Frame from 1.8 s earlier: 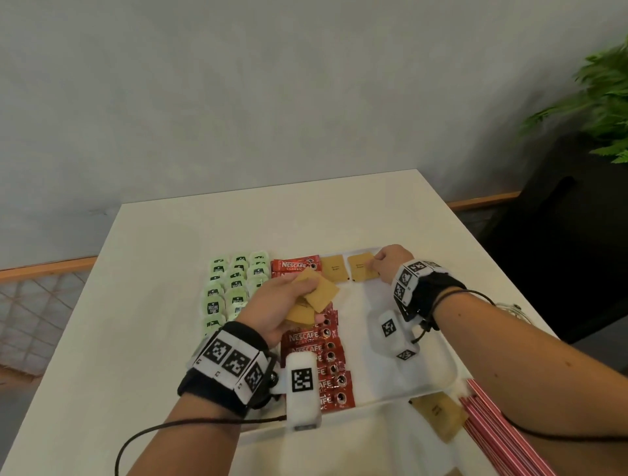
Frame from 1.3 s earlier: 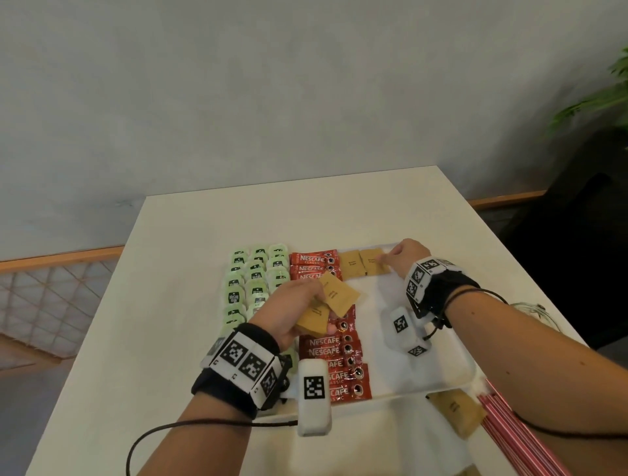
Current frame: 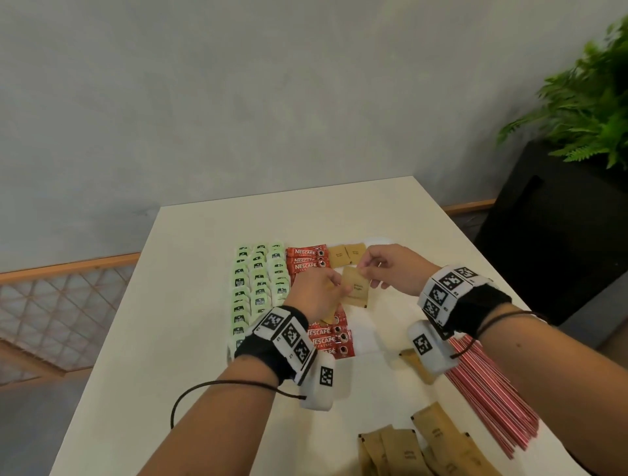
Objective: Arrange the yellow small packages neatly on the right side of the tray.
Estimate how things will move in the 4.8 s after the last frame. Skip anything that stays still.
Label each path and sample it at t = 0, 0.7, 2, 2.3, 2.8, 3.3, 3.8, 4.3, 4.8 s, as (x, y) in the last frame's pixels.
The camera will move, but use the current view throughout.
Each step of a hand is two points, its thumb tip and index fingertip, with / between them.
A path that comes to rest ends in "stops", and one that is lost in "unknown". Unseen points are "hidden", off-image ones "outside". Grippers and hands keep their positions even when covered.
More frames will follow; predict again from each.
yellow-brown sugar packet: (355, 287) (348, 273) hidden hidden hidden (343, 267) stops
yellow-brown sugar packet: (329, 315) (307, 281) (347, 266) (355, 284) (357, 267) (368, 266) (366, 264) hidden hidden
yellow-brown sugar packet: hidden hidden hidden hidden hidden (323, 283) (325, 273) (356, 269) (345, 239)
left hand: (351, 283)/(349, 287) (308, 251)/(311, 253) (331, 281)/(335, 273) (348, 276)/(351, 266) (350, 265)/(346, 264) (321, 273)/(324, 255) (326, 259)/(330, 247) (349, 255)/(356, 245) (345, 253)/(348, 251)
right hand: (363, 270)/(362, 272) (366, 272)/(361, 279) (356, 272)/(363, 275) (363, 283)/(367, 284) (360, 267)/(369, 272) (374, 267)/(377, 269) (368, 259)/(378, 261) (350, 280)/(350, 281) (355, 249)/(354, 247)

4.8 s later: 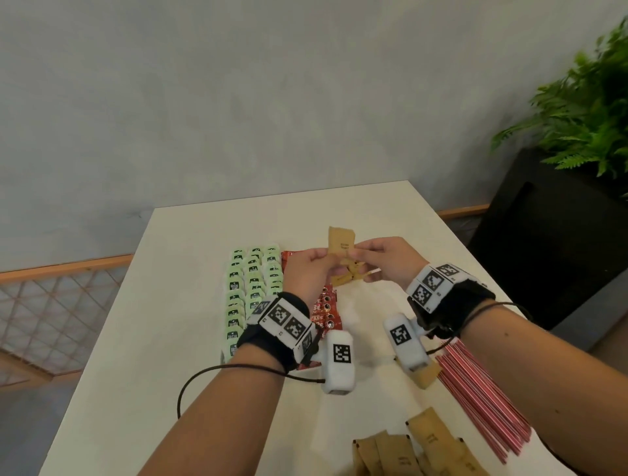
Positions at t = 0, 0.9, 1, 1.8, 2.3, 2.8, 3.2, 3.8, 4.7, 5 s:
yellow-brown sugar packet: (341, 243) (343, 282) stops
yellow-brown sugar packet: (425, 373) (425, 373) (425, 373) (425, 373) (425, 373) (425, 373) (425, 373) (416, 374) (377, 306) (375, 285)
yellow-brown sugar packet: hidden hidden hidden hidden (401, 438) (399, 401) (370, 372) (368, 368) (336, 300) (322, 298)
left hand: (341, 257)/(344, 255) (315, 263)/(315, 260) (315, 264)/(316, 261) (405, 457)/(363, 413) (413, 468)/(387, 417) (424, 409)/(420, 417) (385, 379)/(394, 386) (382, 379)/(382, 382) (360, 306)/(359, 306) (330, 282)/(336, 281)
right hand: (351, 253)/(350, 251) (355, 293)/(359, 289) (353, 292)/(359, 287) (443, 425)/(446, 408) (410, 463)/(400, 414) (411, 419)/(412, 420) (417, 398)/(418, 377) (406, 399)/(426, 387) (386, 308)/(385, 310) (381, 284)/(384, 281)

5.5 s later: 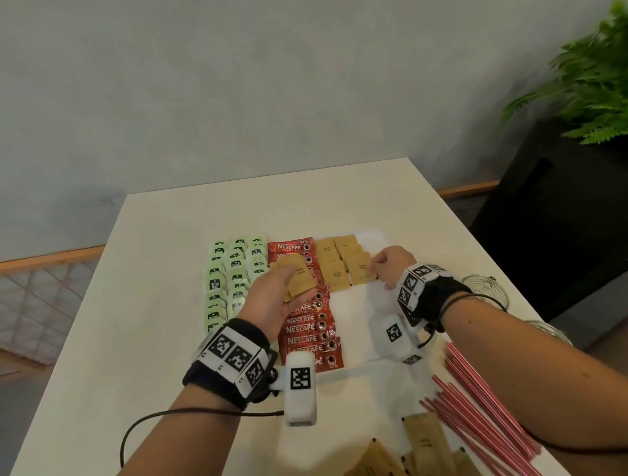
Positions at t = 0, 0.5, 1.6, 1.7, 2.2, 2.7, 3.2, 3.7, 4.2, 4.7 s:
yellow-brown sugar packet: (297, 278) (328, 277) (347, 281) (345, 281) (341, 287) stops
yellow-brown sugar packet: (283, 265) (306, 280) (314, 288) (310, 286) (286, 289) (297, 278) (343, 281) (365, 254) (367, 281) (367, 287)
left hand: (295, 265)/(302, 262) (329, 272)/(333, 269) (335, 292)/(335, 294) (333, 291)/(332, 289) (277, 273)/(285, 271) (289, 272)/(294, 272) (339, 289)/(332, 291) (337, 273)/(341, 275) (309, 272)/(313, 275) (337, 293)/(337, 291)
right hand: (369, 264)/(370, 268) (349, 263)/(353, 270) (358, 276)/(360, 279) (359, 280)/(359, 288) (351, 286)/(358, 297) (348, 280)/(358, 288) (344, 277)/(342, 282) (371, 255)/(369, 262) (370, 278)/(377, 273) (383, 276)/(402, 273)

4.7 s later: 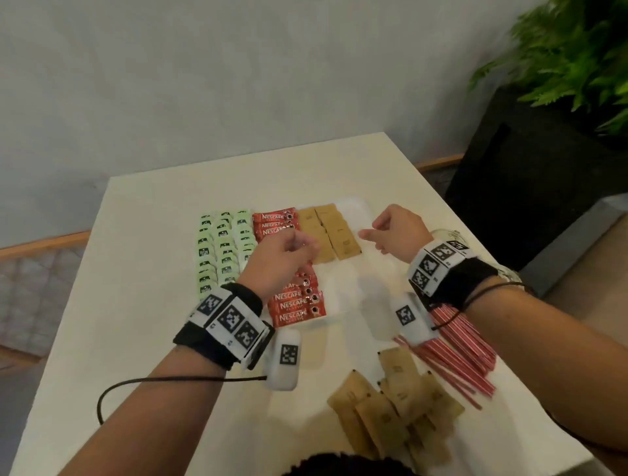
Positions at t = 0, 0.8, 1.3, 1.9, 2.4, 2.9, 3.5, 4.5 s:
yellow-brown sugar packet: hidden hidden hidden hidden hidden hidden (394, 381) (344, 243)
yellow-brown sugar packet: hidden hidden hidden hidden (393, 363) (375, 364) (350, 363) (323, 256)
left hand: (315, 245)/(315, 244) (375, 454)/(354, 376) (373, 413)/(362, 389) (375, 401)/(368, 378) (353, 368)/(362, 350) (393, 351)/(392, 365) (361, 365)/(365, 350) (342, 244)/(341, 237)
right hand: (358, 232)/(375, 230) (388, 451)/(366, 389) (389, 411)/(380, 378) (390, 363)/(387, 340) (396, 384)/(389, 351) (380, 371)/(378, 343) (395, 413)/(397, 364) (355, 229)/(356, 220)

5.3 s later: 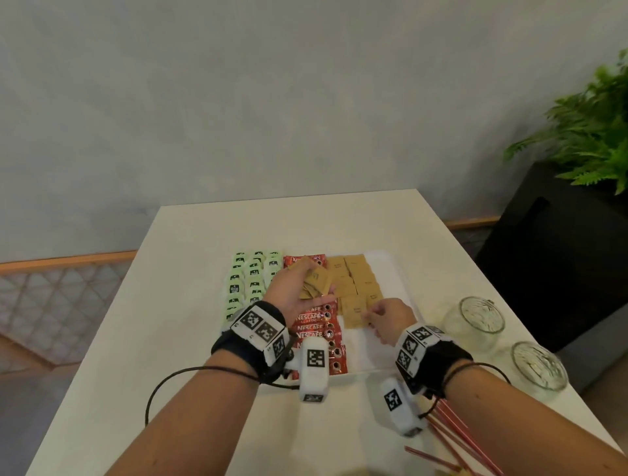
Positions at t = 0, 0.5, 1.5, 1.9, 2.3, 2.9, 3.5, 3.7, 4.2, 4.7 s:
yellow-brown sugar packet: (319, 280) (329, 279) (377, 302) (379, 274) (382, 309) stops
yellow-brown sugar packet: hidden hidden hidden hidden (315, 284) (334, 287) (365, 317) (364, 318) (359, 284) (360, 329)
yellow-brown sugar packet: hidden hidden hidden hidden hidden hidden (330, 305) (338, 306) (330, 296) (308, 306)
yellow-brown sugar packet: hidden hidden hidden hidden hidden (306, 287) (310, 282) (312, 280) (316, 274) (289, 289)
left hand: (317, 265)/(325, 270) (326, 280)/(332, 275) (378, 310)/(377, 297) (359, 289)/(362, 281) (318, 286)/(320, 281) (335, 288)/(334, 285) (334, 288)/(335, 286) (358, 304)/(360, 302) (339, 282)/(342, 281) (308, 291)/(305, 288)
right hand: (365, 312)/(368, 316) (368, 295)/(371, 303) (377, 288)/(377, 253) (382, 284)/(385, 281) (392, 314)/(392, 315) (376, 290)/(377, 296) (369, 310)/(361, 309) (369, 317)/(359, 295) (366, 281)/(368, 282) (367, 325)/(372, 332)

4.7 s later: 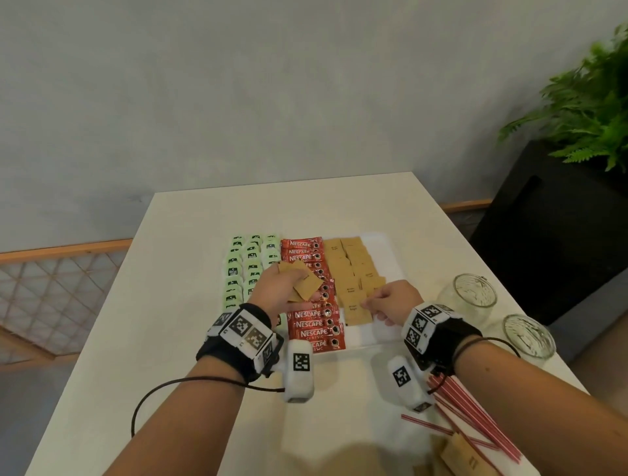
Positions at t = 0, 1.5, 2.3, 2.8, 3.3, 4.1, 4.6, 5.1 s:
yellow-brown sugar packet: (306, 284) (363, 270) (381, 301) stops
yellow-brown sugar packet: (287, 269) (333, 260) (319, 286) (349, 280) (357, 279) (358, 317) stops
left hand: (305, 271)/(303, 268) (359, 271)/(353, 275) (316, 269)/(323, 274) (338, 267)/(335, 272) (355, 282)/(353, 277) (328, 282)/(327, 287) (336, 278)/(333, 281) (430, 440)/(417, 411)
right hand: (364, 304)/(369, 310) (369, 269)/(372, 263) (386, 295)/(389, 302) (349, 285)/(354, 287) (367, 271)/(369, 274) (363, 315)/(370, 314) (374, 289)/(384, 285) (469, 435)/(453, 413)

